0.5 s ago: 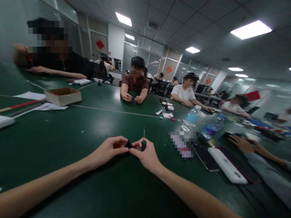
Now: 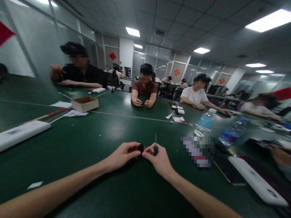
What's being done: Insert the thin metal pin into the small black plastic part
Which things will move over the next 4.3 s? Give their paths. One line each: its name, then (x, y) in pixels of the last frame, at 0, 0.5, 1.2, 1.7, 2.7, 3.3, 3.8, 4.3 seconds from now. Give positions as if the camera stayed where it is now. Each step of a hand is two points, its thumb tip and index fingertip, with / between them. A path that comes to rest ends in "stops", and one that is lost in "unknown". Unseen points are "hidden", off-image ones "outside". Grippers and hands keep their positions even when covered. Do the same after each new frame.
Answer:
small black plastic part: (141, 148) (140, 148) (139, 147) (134, 143) (134, 141) (136, 146) stops
small dark-handled screwdriver: (156, 147) (154, 147) (152, 148) (150, 151) (148, 150) (148, 154) stops
left hand: (141, 153)/(146, 149) (141, 152)/(145, 147) (141, 151)/(144, 147) (136, 140)/(140, 137) (135, 141)/(138, 137) (138, 148)/(141, 141) (138, 149)/(142, 145) (137, 146)/(141, 144)
right hand: (145, 153)/(151, 153) (143, 155)/(147, 154) (142, 154)/(146, 156) (151, 153)/(150, 150) (149, 154)/(147, 148) (149, 155)/(151, 156) stops

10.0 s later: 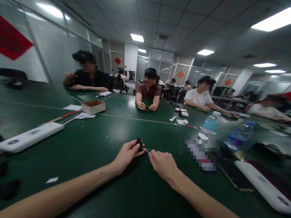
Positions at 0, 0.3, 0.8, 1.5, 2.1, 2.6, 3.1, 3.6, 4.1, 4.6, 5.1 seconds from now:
small black plastic part: (140, 145) (139, 145) (141, 145) (147, 150) (141, 145) (141, 145) (146, 149) (147, 151) (146, 156) (137, 149) (136, 145)
small dark-handled screwdriver: (150, 154) (149, 153) (153, 154) (156, 149) (156, 144) (158, 144) (155, 147) (155, 148) (155, 149) (156, 149) (152, 152)
left hand: (142, 144)/(144, 142) (140, 144)/(143, 142) (142, 145)/(145, 143) (147, 154)/(150, 149) (143, 145)/(144, 142) (143, 146)/(144, 142) (146, 153)/(150, 148) (147, 155)/(152, 151) (147, 160)/(152, 161) (140, 141)/(146, 140) (137, 140)/(144, 141)
right hand: (151, 154)/(152, 156) (150, 154)/(151, 157) (150, 154)/(152, 156) (151, 154)/(152, 151) (151, 150)/(154, 145) (153, 149)/(153, 145) (146, 156)/(150, 154) (146, 157)/(151, 155) (147, 160)/(153, 156) (156, 150)/(152, 147) (152, 155)/(149, 148)

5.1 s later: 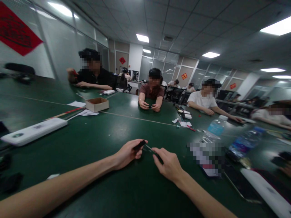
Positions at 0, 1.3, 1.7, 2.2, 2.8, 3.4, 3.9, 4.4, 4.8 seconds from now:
small black plastic part: (139, 146) (141, 153) (141, 156) (140, 156) (141, 154) (139, 158) (138, 158) (140, 153) (141, 152)
small dark-handled screwdriver: (156, 154) (155, 154) (155, 157) (155, 158) (155, 155) (154, 159) (153, 160) (154, 156) (155, 155)
left hand: (140, 140)/(148, 142) (145, 149)/(149, 149) (145, 151)/(150, 154) (145, 151)/(149, 156) (145, 149)/(149, 152) (144, 153)/(148, 158) (144, 152)/(147, 159) (144, 146)/(149, 149) (144, 146)/(149, 146)
right hand: (155, 157)/(152, 149) (158, 160)/(154, 152) (158, 162)/(154, 156) (158, 162)/(154, 157) (157, 161)/(153, 154) (157, 164)/(153, 158) (156, 165)/(152, 158) (156, 159)/(153, 152) (156, 158)/(153, 151)

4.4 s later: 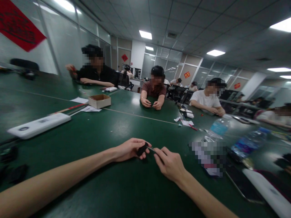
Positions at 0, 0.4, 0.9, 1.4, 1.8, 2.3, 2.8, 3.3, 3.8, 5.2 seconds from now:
small black plastic part: (142, 150) (143, 148) (144, 147) (141, 157) (142, 157) (143, 155) (143, 148) (145, 147) (145, 145) (143, 150)
small dark-handled screwdriver: (156, 153) (157, 152) (156, 151) (156, 158) (155, 160) (155, 160) (159, 153) (159, 152) (158, 150) (155, 157)
left hand: (146, 143)/(151, 146) (146, 143)/(151, 143) (147, 146)/(149, 143) (144, 155)/(148, 154) (144, 156)/(148, 156) (147, 152)/(150, 152) (145, 146)/(150, 141) (146, 144)/(151, 140) (147, 144)/(150, 143) (147, 145)/(150, 149)
right hand: (158, 156)/(154, 149) (158, 156)/(155, 149) (159, 156)/(155, 148) (159, 163)/(154, 157) (159, 164)/(154, 159) (157, 164)/(152, 158) (160, 155)/(155, 150) (160, 154)/(156, 149) (160, 154)/(155, 146) (158, 160)/(153, 156)

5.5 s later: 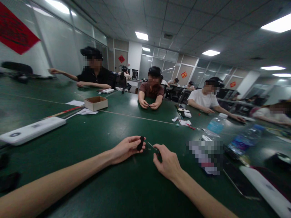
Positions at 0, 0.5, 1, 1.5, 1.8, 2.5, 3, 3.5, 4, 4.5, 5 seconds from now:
left hand: (141, 141)/(145, 139) (141, 140)/(144, 136) (141, 142)/(145, 137) (143, 146)/(147, 140) (143, 146)/(147, 142) (141, 142)/(144, 141) (142, 143)/(145, 141) (143, 146)/(147, 142) (143, 143)/(146, 142) stops
right hand: (157, 155)/(154, 147) (156, 154)/(153, 147) (155, 156)/(153, 153) stops

